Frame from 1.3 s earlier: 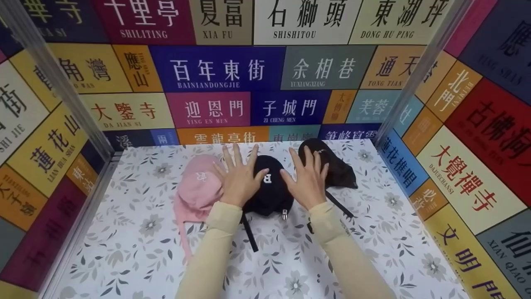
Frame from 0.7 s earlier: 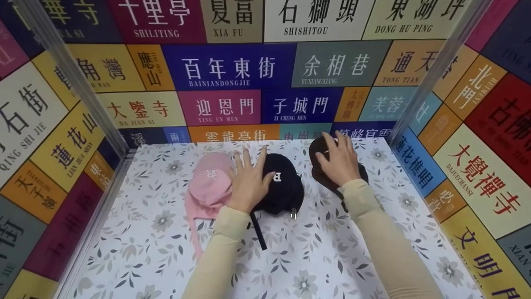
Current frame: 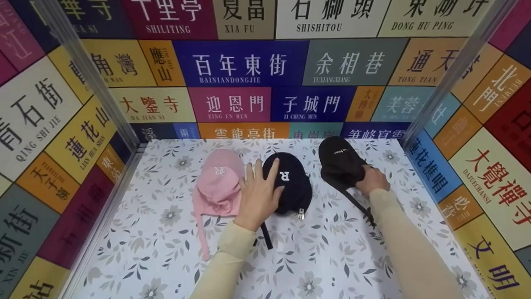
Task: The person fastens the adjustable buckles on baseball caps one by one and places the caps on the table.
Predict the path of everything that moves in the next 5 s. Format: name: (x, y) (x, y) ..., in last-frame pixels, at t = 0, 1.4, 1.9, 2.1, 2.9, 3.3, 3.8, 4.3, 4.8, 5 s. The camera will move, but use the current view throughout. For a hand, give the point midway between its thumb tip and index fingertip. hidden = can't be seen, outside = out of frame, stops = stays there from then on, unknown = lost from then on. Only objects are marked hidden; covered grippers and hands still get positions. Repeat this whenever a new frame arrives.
dark brown baseball cap: (343, 164) (342, 145) (311, 170) (299, 183) (282, 205) (281, 205) (278, 205) (270, 204) (290, 199) (291, 198)
left hand: (285, 168) (285, 168) (274, 158) (270, 155) (293, 210) (295, 218) (293, 211) (291, 202) (290, 191) (290, 190)
right hand: (365, 171) (373, 123) (359, 138) (347, 151) (308, 178) (306, 177) (305, 175) (315, 170) (328, 210) (321, 212)

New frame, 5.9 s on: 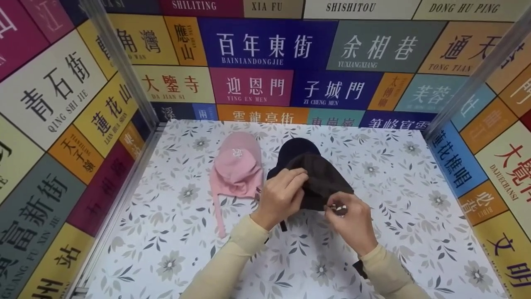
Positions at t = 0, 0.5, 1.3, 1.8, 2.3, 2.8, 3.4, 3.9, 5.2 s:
dark brown baseball cap: (318, 179) (308, 176) (303, 176) (301, 175) (299, 175) (298, 176) (296, 175) stops
left hand: (308, 175) (316, 184) (315, 197) (320, 185) (322, 189) (319, 188) (318, 192) stops
right hand: (333, 201) (326, 196) (337, 183) (338, 184) (337, 184) (336, 185) (331, 188) (329, 186) (324, 187)

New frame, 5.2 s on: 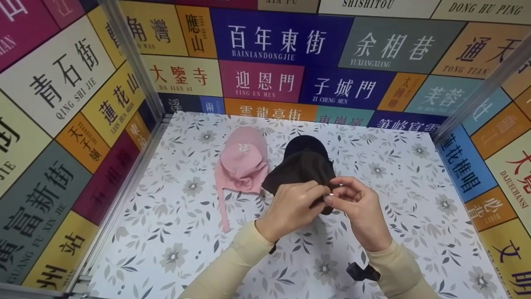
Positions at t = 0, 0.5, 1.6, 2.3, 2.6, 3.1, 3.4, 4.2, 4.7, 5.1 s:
right hand: (333, 187) (335, 189) (340, 191) (337, 194) (338, 194) (341, 195) (343, 195) (335, 195) (335, 197) (339, 197)

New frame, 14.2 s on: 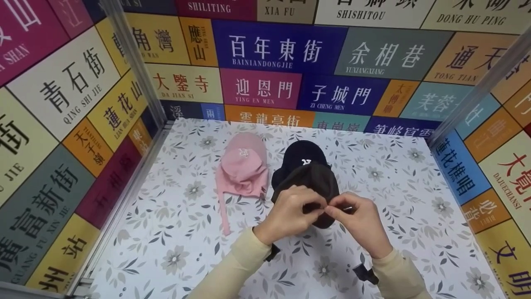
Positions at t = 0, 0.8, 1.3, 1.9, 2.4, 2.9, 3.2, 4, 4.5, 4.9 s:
dark brown baseball cap: (309, 184) (309, 185) (310, 185) (309, 191) (310, 196) (322, 192) (329, 188) (343, 177) (353, 170) (362, 163)
right hand: (332, 203) (333, 203) (339, 191) (323, 159) (317, 174) (325, 165) (332, 159) (354, 145) (366, 138) (377, 131)

